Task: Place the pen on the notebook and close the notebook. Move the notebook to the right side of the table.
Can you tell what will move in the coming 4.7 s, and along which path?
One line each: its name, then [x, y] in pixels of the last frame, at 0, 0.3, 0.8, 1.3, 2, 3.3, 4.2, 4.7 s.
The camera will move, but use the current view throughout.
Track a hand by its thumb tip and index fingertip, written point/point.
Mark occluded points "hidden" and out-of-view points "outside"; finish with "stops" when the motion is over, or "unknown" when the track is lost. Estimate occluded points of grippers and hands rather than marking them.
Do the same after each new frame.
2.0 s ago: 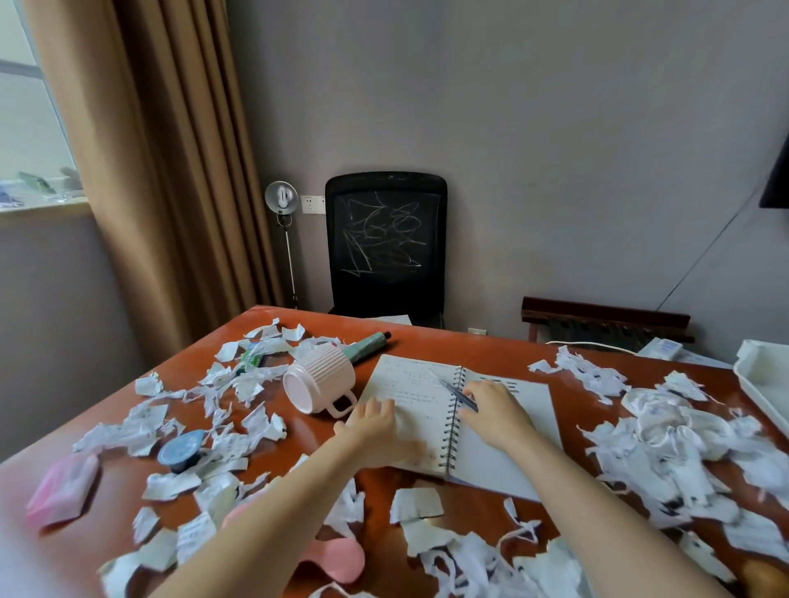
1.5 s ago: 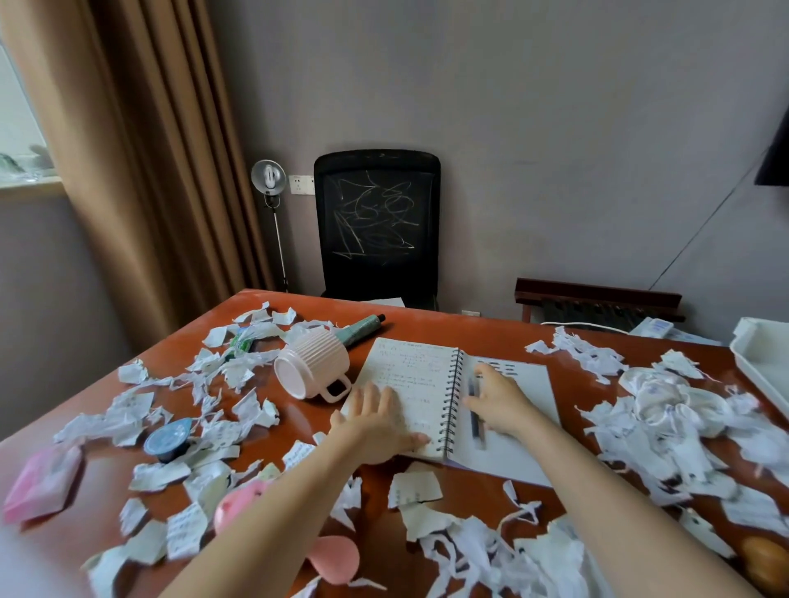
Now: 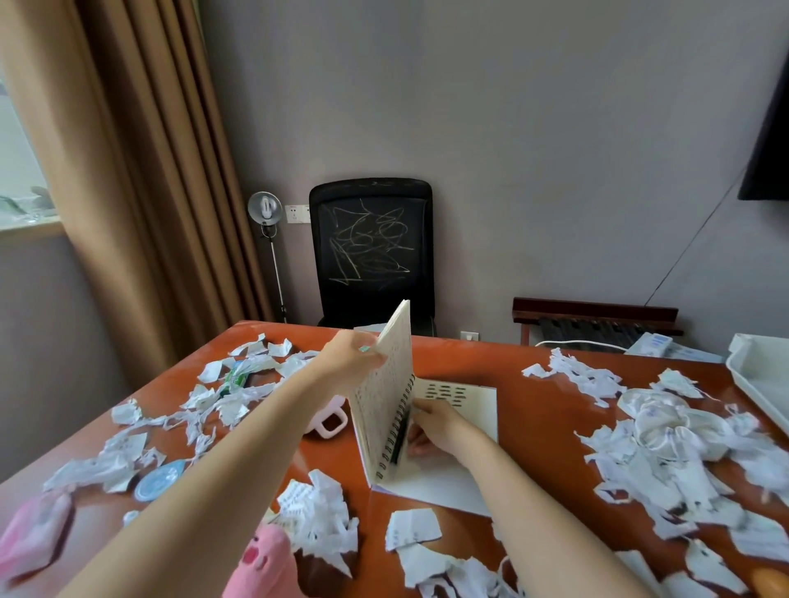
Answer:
spiral notebook: [404, 425] [421, 429] [427, 428] [427, 432] [420, 428] [435, 372] outside hidden
left hand: [384, 352]/[386, 340] [446, 375]/[437, 369] [463, 430]/[448, 412] [431, 448]/[381, 391] [422, 428]/[374, 407] [428, 372]/[396, 356] outside/[671, 524] outside
right hand: [419, 413]/[402, 418] [429, 374]/[401, 407] [451, 414]/[449, 423] [450, 430]/[466, 436] [449, 432]/[465, 442] [448, 386]/[448, 387] [745, 461]/[721, 439] outside

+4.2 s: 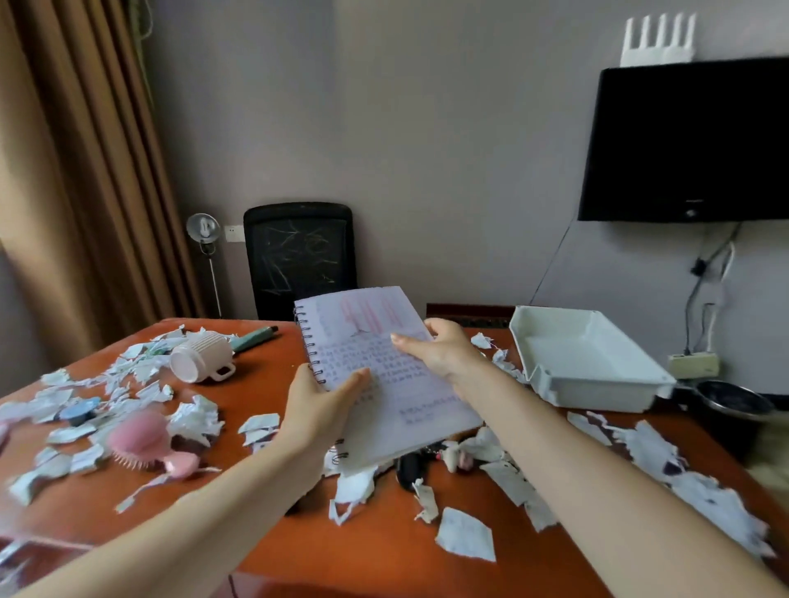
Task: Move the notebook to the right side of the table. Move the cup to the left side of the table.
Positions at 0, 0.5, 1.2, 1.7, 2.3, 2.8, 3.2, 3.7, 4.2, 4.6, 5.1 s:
spiral notebook: [378, 374] [625, 438] outside outside [764, 488] [692, 482] [674, 454] [674, 454] hidden hidden hidden
bunch of white paper scraps: [690, 481] [690, 481] [690, 481] [645, 474] [540, 447] [536, 453] [532, 460] [532, 460] hidden hidden hidden
left hand: [366, 368]/[343, 359] [541, 417]/[522, 404] [732, 502]/[694, 433] [672, 490]/[655, 452] [569, 467]/[561, 433] [576, 454]/[567, 421] [560, 429]/[558, 422] [390, 378]/[388, 376] [203, 366]/[205, 368] [186, 358]/[191, 345] [227, 345]/[225, 330]
right hand: [387, 332]/[406, 335] [548, 350]/[557, 371] outside outside [710, 438]/[761, 465] [678, 442]/[700, 455] [610, 410]/[618, 412] [413, 346]/[414, 348] [272, 352]/[275, 352] [243, 353]/[246, 354] [220, 353]/[223, 347]

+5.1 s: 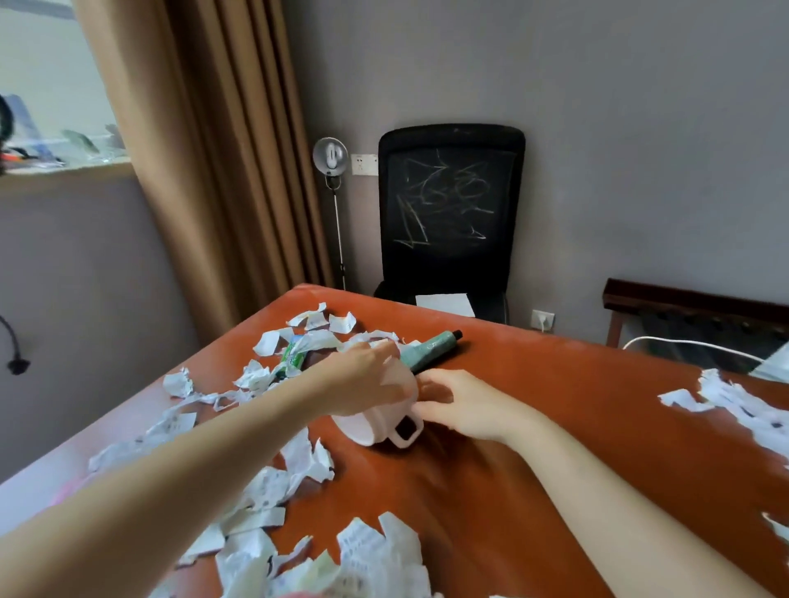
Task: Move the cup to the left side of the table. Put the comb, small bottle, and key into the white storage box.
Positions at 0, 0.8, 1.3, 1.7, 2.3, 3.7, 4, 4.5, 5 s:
pale pink ribbed cup: [375, 404] [380, 436] [378, 436] [261, 364] [193, 325] [222, 348] stops
small dark jar with blue lid: [204, 486] [204, 486] [204, 486] [204, 486] [204, 486] [204, 486] [204, 486] [207, 489] [186, 496]
left hand: [412, 385]/[400, 347] [379, 474]/[371, 366] [398, 461]/[377, 381] [266, 378]/[251, 314] [199, 330]/[184, 288] [218, 422]/[222, 365] [232, 499]/[243, 428] [232, 508]/[243, 457] [224, 509]/[238, 451]
right hand: [405, 405]/[400, 380] [385, 458]/[380, 423] [413, 441]/[426, 463] [281, 352]/[282, 372] [213, 313]/[210, 330] [254, 430]/[260, 408] outside/[275, 529] outside/[270, 575] outside/[305, 545]

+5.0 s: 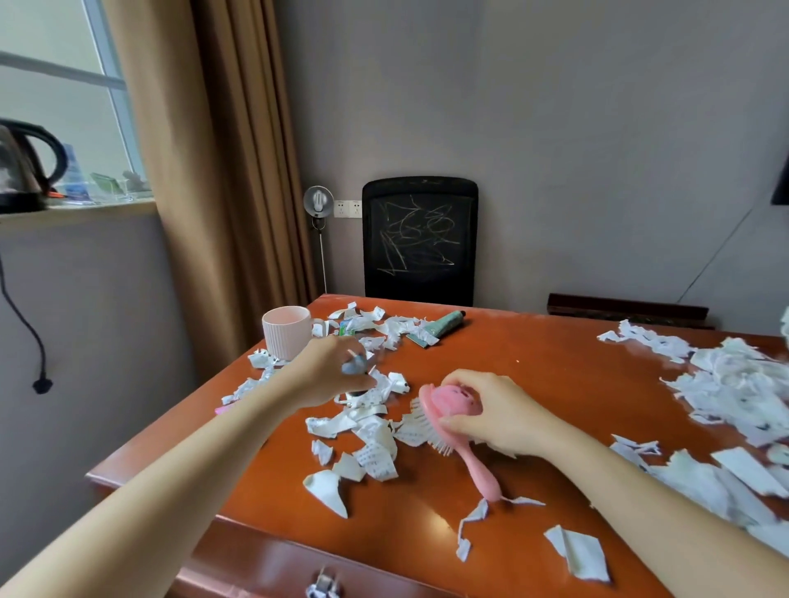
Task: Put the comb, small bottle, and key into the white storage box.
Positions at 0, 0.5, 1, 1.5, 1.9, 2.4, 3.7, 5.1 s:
pink hairbrush: [452, 418] [548, 340] [774, 293] outside outside outside outside outside
small dark jar with blue lid: [355, 369] [480, 333] [719, 299] outside outside outside outside outside
left hand: [376, 377]/[370, 353] [510, 337]/[497, 308] [746, 306]/[709, 290] outside outside outside outside outside
right hand: [435, 417]/[431, 386] [536, 333]/[536, 308] [764, 292]/[762, 270] outside outside outside outside outside

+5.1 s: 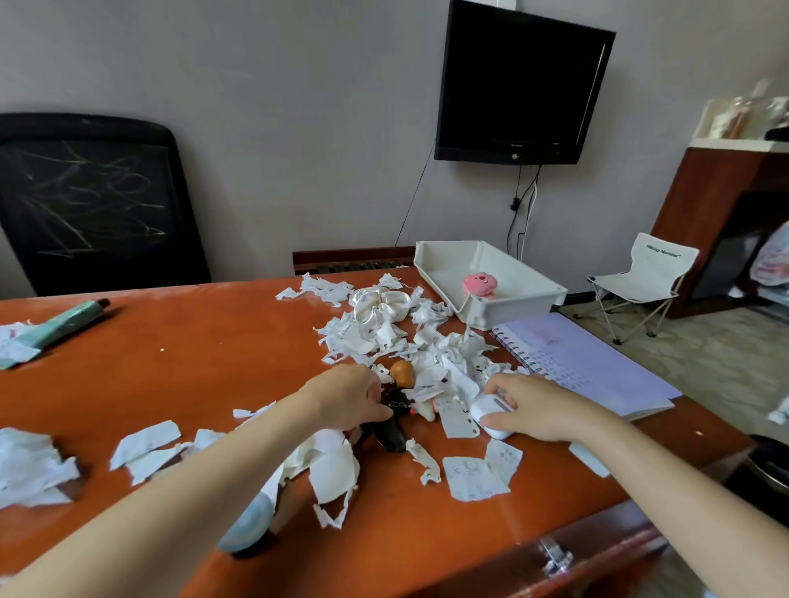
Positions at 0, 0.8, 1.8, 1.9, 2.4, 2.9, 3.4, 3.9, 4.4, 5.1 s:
keys with black fob and brown charm: [394, 404] [388, 394] [388, 402] [389, 403] [380, 371] [416, 275] [460, 241] [446, 277] [450, 292] [457, 291]
white earbud case: [492, 414] [488, 412] [490, 413] [490, 411] [485, 367] [485, 267] [505, 234] [502, 261] [505, 296] [513, 298]
left hand: [392, 407]/[377, 402] [380, 380]/[383, 373] [381, 402]/[386, 392] [389, 397]/[386, 393] [383, 330]/[386, 333] [407, 227]/[406, 236] [445, 210]/[449, 213] [437, 245]/[436, 249] [446, 266]/[436, 269] [465, 259]/[459, 261]
right hand: [479, 418]/[481, 394] [476, 416]/[476, 388] [475, 421]/[474, 392] [474, 423]/[475, 391] [477, 363]/[467, 339] [477, 271]/[471, 255] [504, 239]/[496, 229] [503, 266]/[494, 261] [501, 286]/[495, 289] [498, 272]/[494, 273]

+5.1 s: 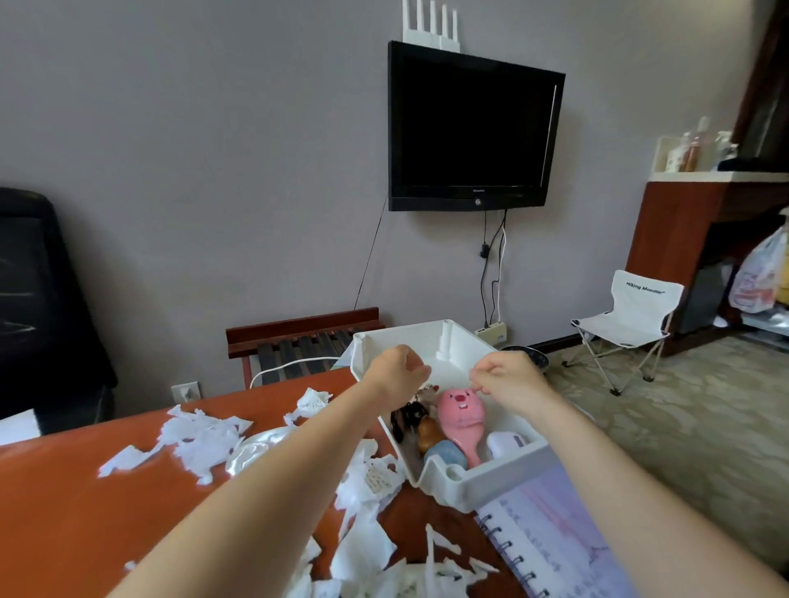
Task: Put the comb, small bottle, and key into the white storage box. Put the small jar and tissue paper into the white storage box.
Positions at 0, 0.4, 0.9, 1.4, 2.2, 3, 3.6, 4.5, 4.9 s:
small dark jar with blue lid: hidden hidden hidden hidden outside outside outside [366, 357] [393, 374]
white satin scrunchie: [259, 450] [259, 450] [259, 450] [259, 450] [258, 475] [269, 450] [279, 417] [412, 333] [419, 346]
left hand: [423, 364]/[415, 364] [411, 389]/[406, 384] outside unknown
right hand: [475, 380]/[470, 386] [433, 376]/[424, 381] outside outside [247, 519]/[251, 484] [248, 446]/[251, 468] [251, 408]/[245, 400] [407, 321]/[400, 313] [418, 337]/[410, 338]

